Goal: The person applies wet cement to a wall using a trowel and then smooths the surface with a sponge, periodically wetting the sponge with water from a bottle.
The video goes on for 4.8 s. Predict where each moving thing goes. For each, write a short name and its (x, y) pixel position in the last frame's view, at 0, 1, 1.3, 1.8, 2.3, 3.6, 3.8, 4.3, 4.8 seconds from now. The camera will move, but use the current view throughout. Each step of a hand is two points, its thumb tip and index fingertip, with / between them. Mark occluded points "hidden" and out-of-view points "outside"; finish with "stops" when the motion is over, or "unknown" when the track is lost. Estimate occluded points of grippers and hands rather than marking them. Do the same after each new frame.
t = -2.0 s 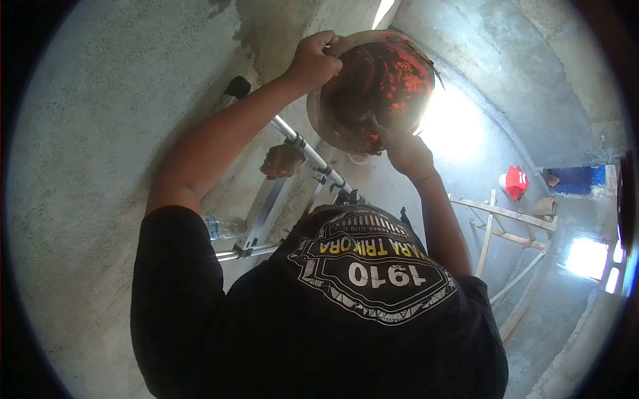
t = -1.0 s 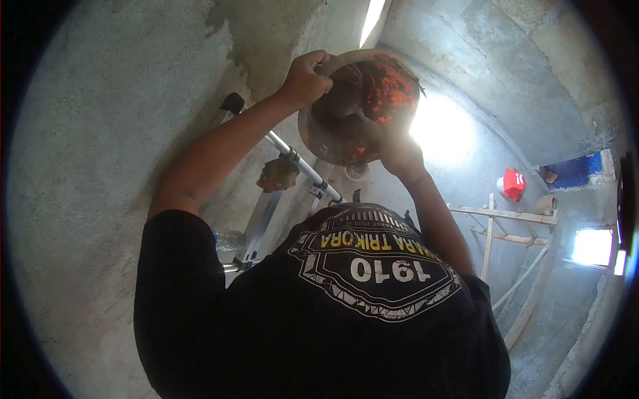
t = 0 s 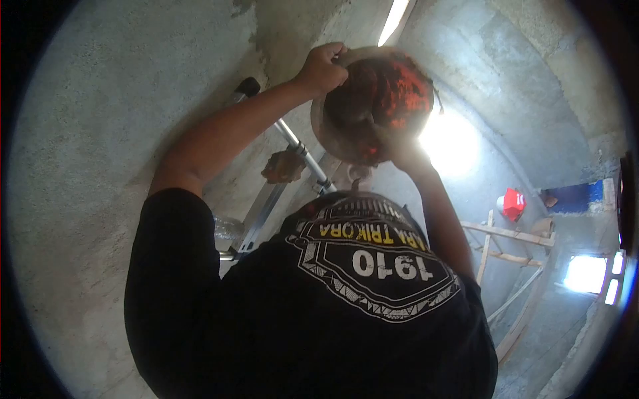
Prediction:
cement-stained orange bucket: (372, 105) (372, 99) (374, 89) (370, 86) (364, 88) (364, 104) (364, 97) (359, 94) (354, 93)
cement trowel: (363, 112) (367, 130) (357, 131) (352, 128) (358, 121) (359, 117) (356, 114) (419, 85) outside
left hand: (342, 76)/(346, 64) (344, 77)/(350, 70) (345, 75)/(348, 63) (338, 72)/(340, 63) (333, 72)/(337, 61) (337, 87)/(339, 80) (337, 79)/(338, 69) (329, 78)/(328, 65) (325, 76)/(323, 67)
right hand: (382, 136)/(384, 133) (394, 172)/(389, 150) (371, 145)/(369, 149) (358, 139)/(362, 151) (370, 136)/(372, 145) (368, 133)/(367, 130) (381, 139)/(374, 136) (436, 122)/(419, 124) (410, 5)/(395, 8)

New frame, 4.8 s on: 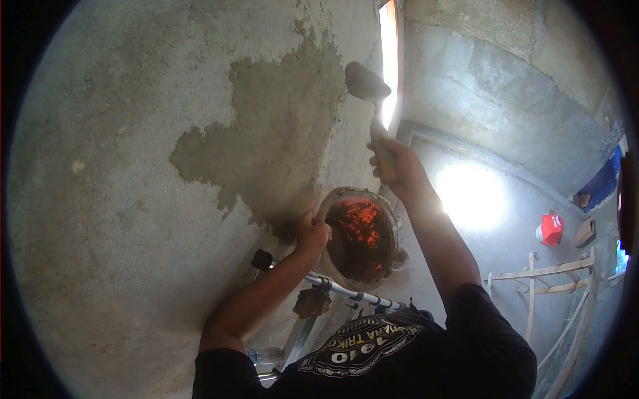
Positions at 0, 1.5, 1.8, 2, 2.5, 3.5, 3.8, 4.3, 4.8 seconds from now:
cement trowel: (375, 105) (326, 66) (350, 40) (347, 63) (350, 45) (314, 47) (331, 80) (333, 84) (336, 83)
right hand: (385, 137)/(372, 143) (325, 82)/(319, 83) (348, 53)/(341, 54) (342, 69)/(336, 71) (345, 39)/(340, 36) (302, 80)/(321, 54) (314, 94)/(323, 88) (320, 97)/(324, 92) (325, 96)/(327, 92)

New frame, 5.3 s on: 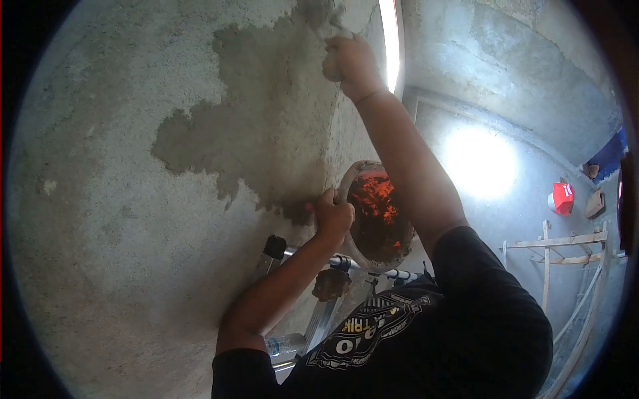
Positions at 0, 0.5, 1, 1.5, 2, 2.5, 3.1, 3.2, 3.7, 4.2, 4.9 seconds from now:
cement trowel: (336, 28) (344, 10) (344, 39) (357, 27) (340, 48) (346, 53) (344, 52) (340, 27) outside (422, 145) (401, 232)
right hand: (324, 43)/(333, 32) (340, 18)/(338, 17) (344, 53)/(342, 47) (356, 35)/(346, 23) (339, 56)/(339, 59) (345, 59)/(344, 55) (340, 57)/(343, 52) (330, 49)/(336, 39) (320, 16)/(324, 7) (432, 187)/(434, 172) (419, 240)/(411, 223)

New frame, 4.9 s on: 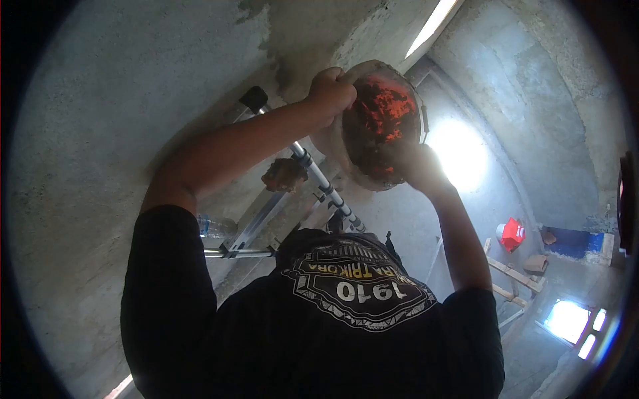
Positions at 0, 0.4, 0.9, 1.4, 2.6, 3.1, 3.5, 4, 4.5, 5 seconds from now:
cement-stained orange bucket: (375, 125) (383, 124) (384, 139) (401, 157) (384, 162) (362, 193) (321, 216) (288, 211) (279, 207) (279, 207)
cement trowel: (382, 148) (397, 151) (416, 171) (421, 195) (411, 187) (377, 215) (310, 241) (280, 241) stops
left hand: (350, 99)/(349, 88) (354, 96)/(353, 85) (355, 114)/(355, 103) (296, 122)/(284, 94) (166, 223)/(161, 214) (170, 217)/(160, 212) stops
right hand: (397, 164)/(395, 145) (459, 128)/(455, 125) (477, 145)/(474, 149) (435, 145)/(436, 150) (406, 162)/(419, 171) (371, 186)/(381, 196) (319, 219)/(329, 220) (276, 222)/(286, 215) (271, 216)/(271, 207) (281, 219)/(273, 213)

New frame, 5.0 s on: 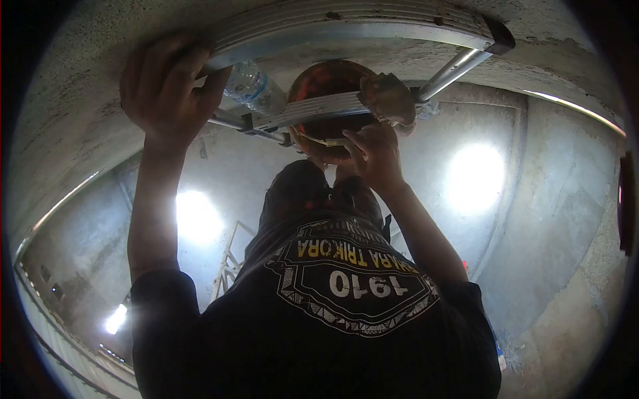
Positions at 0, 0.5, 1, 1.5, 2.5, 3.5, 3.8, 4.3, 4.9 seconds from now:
dirty brown sponge: (386, 99) (386, 99) (386, 99) (386, 99) (389, 92) (432, 109) (438, 115) (446, 71) (441, 70)
clear plastic water bottle with blue cap: (252, 88) (252, 88) (252, 88) (252, 88) (252, 88) (252, 88) (252, 88) (252, 88) (250, 118)
left hand: (225, 59)/(206, 49) (228, 58)/(205, 50) (205, 45)/(182, 69) (183, 45)/(168, 87) (199, 51)/(184, 69) (186, 57)/(180, 75) (193, 50)/(178, 82) (246, 111)/(203, 125) (273, 113)/(221, 98)
right hand: (352, 147)/(348, 134) (385, 161)/(390, 144) (378, 130)/(381, 119) (299, 96)/(298, 83) (364, 101)/(384, 92) (458, 113)/(442, 92) (458, 118)/(448, 100) (456, 79)/(449, 74) (448, 75)/(442, 68)

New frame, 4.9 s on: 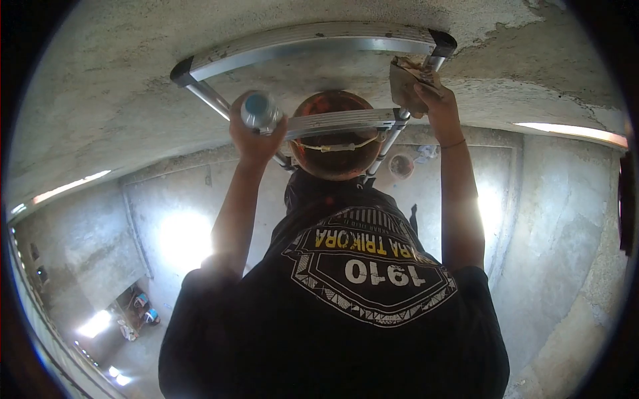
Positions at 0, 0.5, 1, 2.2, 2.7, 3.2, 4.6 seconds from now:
dirty brown sponge: (412, 86) (405, 114) (347, 146) hidden (368, 171) (430, 189) (557, 174)
clear plastic water bottle with blue cap: (260, 114) (270, 61) (271, 58) (270, 43) (272, 52) (273, 65) (503, 139)
left hand: (278, 112)/(242, 93) (277, 83)/(239, 19) (280, 83)/(240, 15) (281, 74)/(283, 19) (293, 83)/(282, 24) (283, 85)/(266, 30) (489, 146)/(505, 123)
right hand: (415, 86)/(412, 82) (413, 115)/(408, 110) (332, 154)/(331, 146) (328, 133)/(329, 130) (376, 171)/(368, 164) (439, 195)/(436, 174) (563, 178)/(560, 169)

